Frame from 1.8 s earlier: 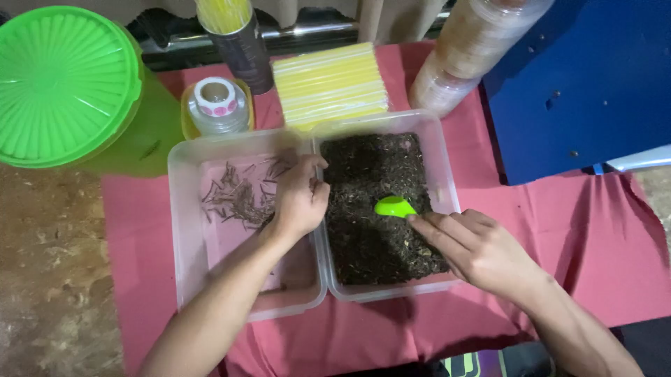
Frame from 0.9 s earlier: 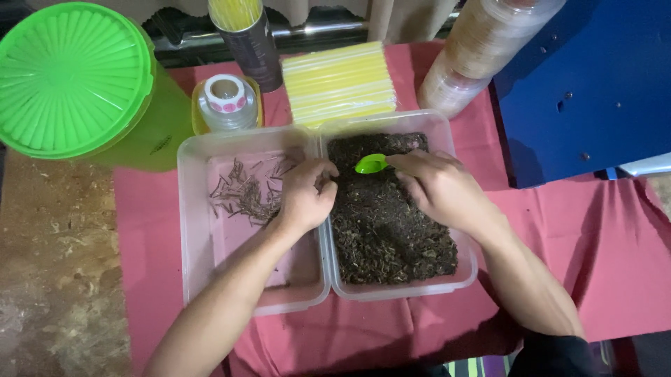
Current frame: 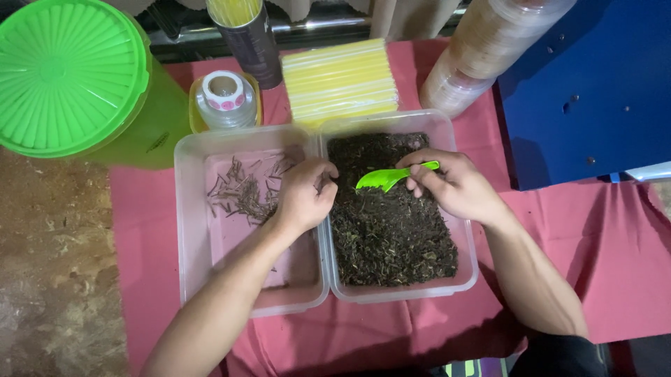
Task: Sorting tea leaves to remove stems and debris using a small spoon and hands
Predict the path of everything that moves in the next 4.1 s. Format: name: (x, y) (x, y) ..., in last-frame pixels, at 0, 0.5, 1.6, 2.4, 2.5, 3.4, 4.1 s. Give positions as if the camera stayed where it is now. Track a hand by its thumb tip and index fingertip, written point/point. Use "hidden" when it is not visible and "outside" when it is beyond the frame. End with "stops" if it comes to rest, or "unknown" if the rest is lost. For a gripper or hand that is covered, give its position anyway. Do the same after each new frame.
small green plastic spoon: (394, 175) (402, 180) (406, 168) (400, 170) (398, 172) (418, 152) (411, 163)
left hand: (331, 180)/(338, 174) (350, 182)/(351, 188) (349, 205)/(353, 198) (352, 191)/(353, 185) (352, 190)/(353, 183) (344, 183)/(350, 183) (308, 184)/(317, 180)
right hand: (414, 168)/(397, 168) (426, 169)/(407, 169) (424, 170)/(414, 159) (418, 171)/(408, 161) (417, 173)/(407, 163) (438, 154)/(427, 146) (438, 166)/(424, 157)

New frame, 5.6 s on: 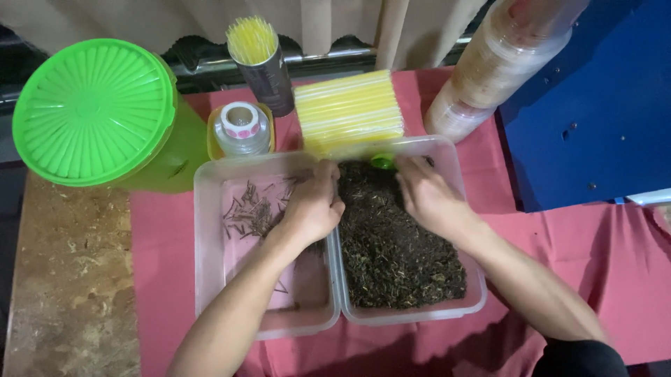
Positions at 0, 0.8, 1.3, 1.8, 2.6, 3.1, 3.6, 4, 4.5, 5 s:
small green plastic spoon: (388, 162) (408, 199) (431, 208) (439, 197) (435, 208) (424, 207) (437, 202) (429, 193) (405, 205) (425, 197)
left hand: (340, 205)/(339, 179) (338, 203)/(337, 180) (335, 205)/(340, 177) (337, 206)/(344, 178) (342, 210)/(348, 183) (338, 202)/(342, 181) (339, 207)/(344, 191) (340, 207)/(345, 193) stops
right hand: (398, 178)/(391, 163) (420, 193)/(403, 196) (455, 206)/(434, 199) (457, 198)/(459, 200) (426, 212)/(428, 211) (414, 209)/(411, 221) (442, 192)/(434, 200) (435, 194)/(435, 193) (417, 206)/(416, 209) (438, 196)/(438, 189)

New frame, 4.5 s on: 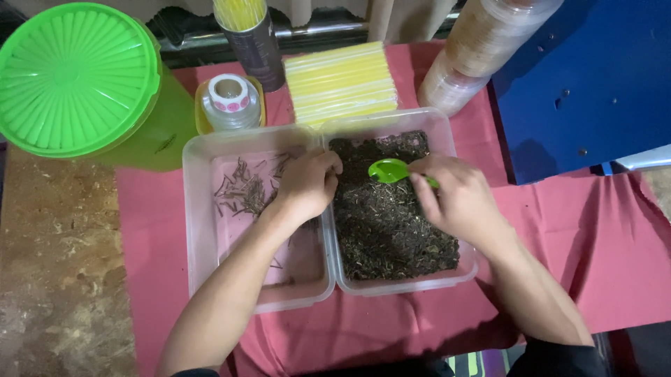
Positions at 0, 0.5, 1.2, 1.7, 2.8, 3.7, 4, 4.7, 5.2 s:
small green plastic spoon: (398, 172) (419, 164) (426, 178) (438, 181) (445, 195) (418, 216) (421, 207) (423, 197) (421, 197)
left hand: (333, 174)/(338, 166) (333, 173)/(339, 170) (333, 179)/(340, 171) (335, 176)/(341, 168) (333, 177)/(339, 170) (341, 170)/(347, 169) (373, 193)/(378, 185) (373, 201)/(373, 197) (370, 199)/(370, 199)
right hand: (411, 171)/(409, 176) (432, 162)/(431, 156) (436, 167)/(444, 173) (445, 172)/(451, 173) (445, 178)/(455, 182) (405, 195)/(413, 206) (412, 187)/(417, 197) (417, 178)/(420, 183) (419, 175)/(423, 184)

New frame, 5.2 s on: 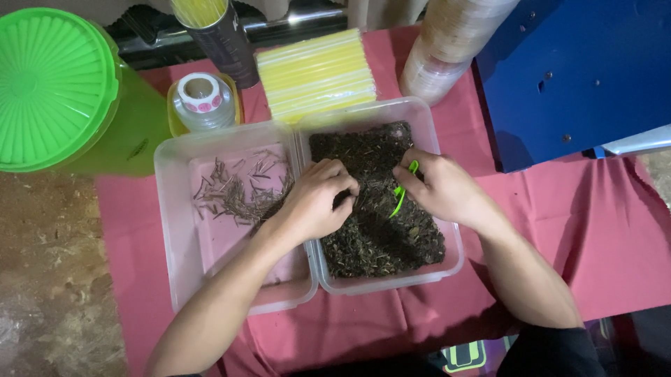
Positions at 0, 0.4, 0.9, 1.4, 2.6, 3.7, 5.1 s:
small green plastic spoon: (402, 193) (401, 191) (404, 187) (397, 160) (377, 192) (405, 183) (391, 161)
left hand: (351, 197)/(351, 197) (355, 208)/(353, 200) (354, 193)/(355, 198) (335, 179)/(331, 177) (310, 199)/(311, 203) (325, 179)/(324, 176) (326, 182)/(326, 178)
right hand: (398, 170)/(404, 179) (399, 172)/(403, 179) (403, 167)/(405, 179) (404, 166)/(406, 162) (392, 186)/(389, 182) (415, 161)/(418, 165) (402, 168)/(401, 169)

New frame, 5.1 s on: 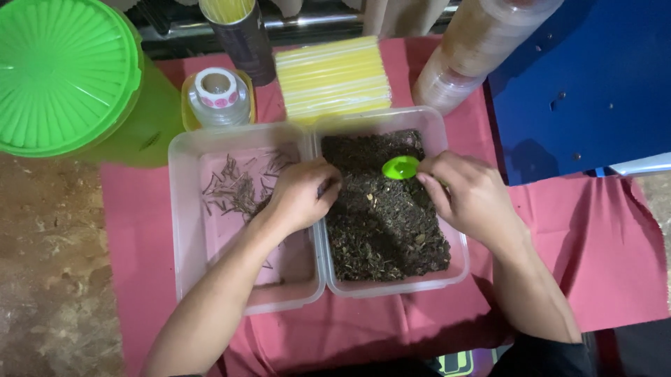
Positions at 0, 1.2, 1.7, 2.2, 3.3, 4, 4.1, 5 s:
small green plastic spoon: (409, 168) (412, 180) (397, 195) (393, 198) (421, 213) (438, 209) (446, 214) (442, 217)
right hand: (420, 175)/(418, 176) (421, 182)/(425, 175) (411, 189)/(404, 186) (403, 186)/(396, 188) (425, 188)/(433, 186) (431, 201)/(453, 208) (438, 201)/(456, 203) (428, 201)/(449, 212)

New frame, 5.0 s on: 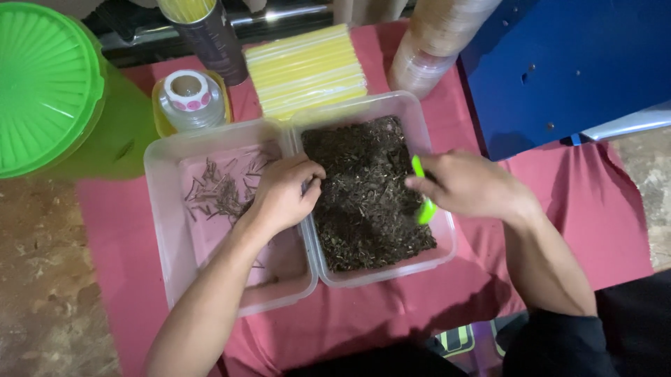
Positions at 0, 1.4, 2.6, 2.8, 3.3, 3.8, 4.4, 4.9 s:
small green plastic spoon: (426, 199) (402, 182) (390, 156) (390, 155) (372, 159) (362, 160) (370, 157) (373, 157)
left hand: (318, 177)/(324, 177) (316, 175)/(324, 174) (322, 172)/(327, 162) (324, 170)/(327, 161) (323, 166)/(319, 163) (337, 185)/(335, 174) (335, 177)/(335, 172) (337, 187)/(337, 181)
right hand: (410, 184)/(432, 193) (388, 169)/(401, 174) (388, 146)/(385, 145) (390, 148)/(386, 147) (377, 152)/(372, 147) (371, 151)/(365, 150) (379, 146)/(375, 139) (381, 147)/(373, 140)

